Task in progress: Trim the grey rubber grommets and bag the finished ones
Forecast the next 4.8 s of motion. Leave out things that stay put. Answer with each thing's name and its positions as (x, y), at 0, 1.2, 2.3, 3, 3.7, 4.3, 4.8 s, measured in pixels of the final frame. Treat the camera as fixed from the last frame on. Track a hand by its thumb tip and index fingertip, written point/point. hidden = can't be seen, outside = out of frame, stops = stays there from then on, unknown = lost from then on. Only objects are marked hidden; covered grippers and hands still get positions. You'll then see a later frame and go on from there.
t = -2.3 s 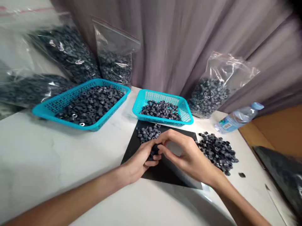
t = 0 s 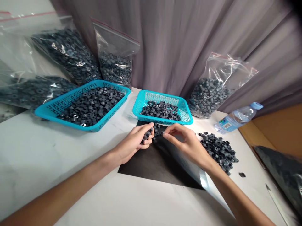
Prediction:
clear zip bag of grommets: (216, 88) (216, 88) (216, 88) (216, 88) (216, 88) (208, 88) (217, 92)
handful of grey rubber grommets: (148, 134) (153, 146) (153, 147) (151, 142) (144, 134) (188, 85) hidden
left hand: (156, 124)/(154, 134) (160, 132)/(159, 144) (160, 131)/(160, 142) (156, 129)/(156, 138) (157, 123)/(148, 133) (210, 69)/(188, 82) (256, 75)/(250, 71)
right hand: (165, 135)/(165, 136) (168, 140)/(166, 136) (163, 144)/(159, 142) (167, 143)/(165, 137) (178, 125)/(178, 122) (235, 68)/(229, 67) (243, 82)/(233, 84)

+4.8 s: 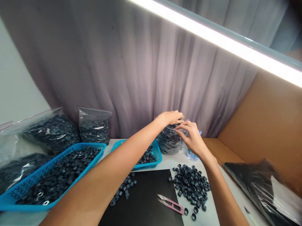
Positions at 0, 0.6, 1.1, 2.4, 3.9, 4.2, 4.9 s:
single grey rubber grommet: hidden hidden hidden hidden (166, 159) (167, 160) (172, 165)
left hand: (186, 122)/(184, 119) (180, 121)/(180, 118) (176, 120)/(175, 117) (174, 129)/(172, 127) (168, 165)/(170, 159) (170, 167)/(169, 158) (174, 169)/(174, 165)
right hand: (177, 130)/(175, 131) (183, 125)/(179, 126) stops

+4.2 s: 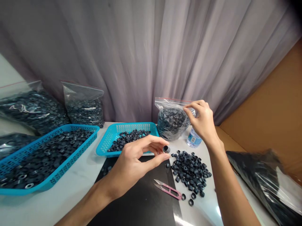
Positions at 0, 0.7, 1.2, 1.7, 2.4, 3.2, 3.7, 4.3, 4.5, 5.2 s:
clear zip bag of grommets: (173, 119) (172, 119) (172, 119) (172, 119) (172, 120) (172, 112) (172, 114) stops
single grey rubber grommet: (167, 149) (172, 154) (166, 147) (168, 148) (176, 92) hidden hidden hidden hidden hidden
left hand: (169, 158)/(169, 147) (174, 160)/(174, 154) (164, 142)/(170, 153) (168, 147)/(168, 153) (179, 97)/(177, 94) (166, 94)/(170, 87) (127, 156)/(129, 158) (123, 178)/(126, 164) (129, 181)/(130, 162) (128, 184)/(130, 172)
right hand: (185, 108)/(184, 109) (186, 109)/(184, 109) (187, 108)/(184, 109) (186, 108)/(184, 109) (186, 108)/(184, 109) (174, 119)/(175, 115) (169, 124)/(170, 124) (157, 167)/(151, 166) (166, 164)/(160, 163) (135, 174)/(133, 176)

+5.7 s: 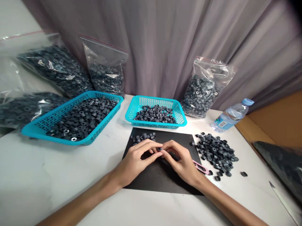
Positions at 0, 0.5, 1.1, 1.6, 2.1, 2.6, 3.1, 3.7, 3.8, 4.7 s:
small handful of grey rubber grommets: (159, 149) (160, 152) (159, 149) (159, 147) (160, 147) (151, 151) (138, 142) (126, 133) (127, 134) (145, 152)
left hand: (158, 154)/(163, 148) (158, 158)/(164, 151) (158, 153)/(161, 148) (158, 146)/(161, 142) (161, 150)/(164, 143) (154, 141)/(158, 146) (133, 124)/(131, 131) (133, 134)/(133, 136) (135, 132)/(135, 134) (150, 142)/(158, 143)
right hand: (164, 153)/(162, 152) (167, 152)/(166, 149) (169, 150)/(168, 147) (169, 154)/(170, 147) (170, 153)/(170, 147) (171, 148)/(164, 140) (154, 143)/(154, 139) (157, 144)/(155, 146) (157, 144)/(156, 146) (157, 146)/(160, 147)

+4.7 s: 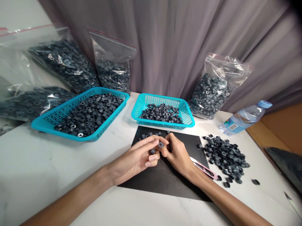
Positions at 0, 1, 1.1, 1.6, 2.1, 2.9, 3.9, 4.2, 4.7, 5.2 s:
small handful of grey rubber grommets: (153, 151) (153, 153) (153, 153) (153, 151) (156, 159) (152, 154) (151, 150) (152, 153) (155, 158) (155, 155)
left hand: (158, 141)/(166, 143) (158, 140)/(160, 150) (158, 140)/(160, 148) (160, 141)/(158, 148) (165, 146)/(166, 154) (156, 142)/(164, 149) (156, 142)/(159, 144) (157, 141)/(161, 149) (162, 150)/(165, 153) (163, 155)/(167, 154)
right hand: (163, 146)/(167, 147) (163, 152)/(162, 152) (164, 151)/(164, 148) (175, 139)/(171, 136) (171, 135)/(168, 136) (165, 144)/(161, 145) (164, 145)/(162, 147) (168, 143)/(164, 143) (164, 147)/(160, 149) (165, 146)/(163, 150)

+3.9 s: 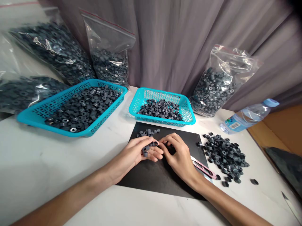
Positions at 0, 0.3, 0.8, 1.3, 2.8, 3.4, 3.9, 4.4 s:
small handful of grey rubber grommets: (148, 149) (149, 151) (152, 157) (153, 154) (156, 153) (156, 154) (151, 152) (153, 164)
left hand: (153, 140)/(157, 142) (155, 139)/(159, 147) (160, 149)/(163, 152) (161, 154)/(166, 153) (165, 156)/(170, 155) (158, 140)/(167, 150) (154, 141)/(159, 146) (167, 150)/(169, 159)
right hand: (162, 143)/(160, 145) (167, 142)/(162, 141) (162, 145)/(158, 147) (163, 145)/(161, 148) (175, 143)/(172, 144) (171, 147)/(162, 142) (161, 152)/(159, 151) (170, 159)/(171, 154)

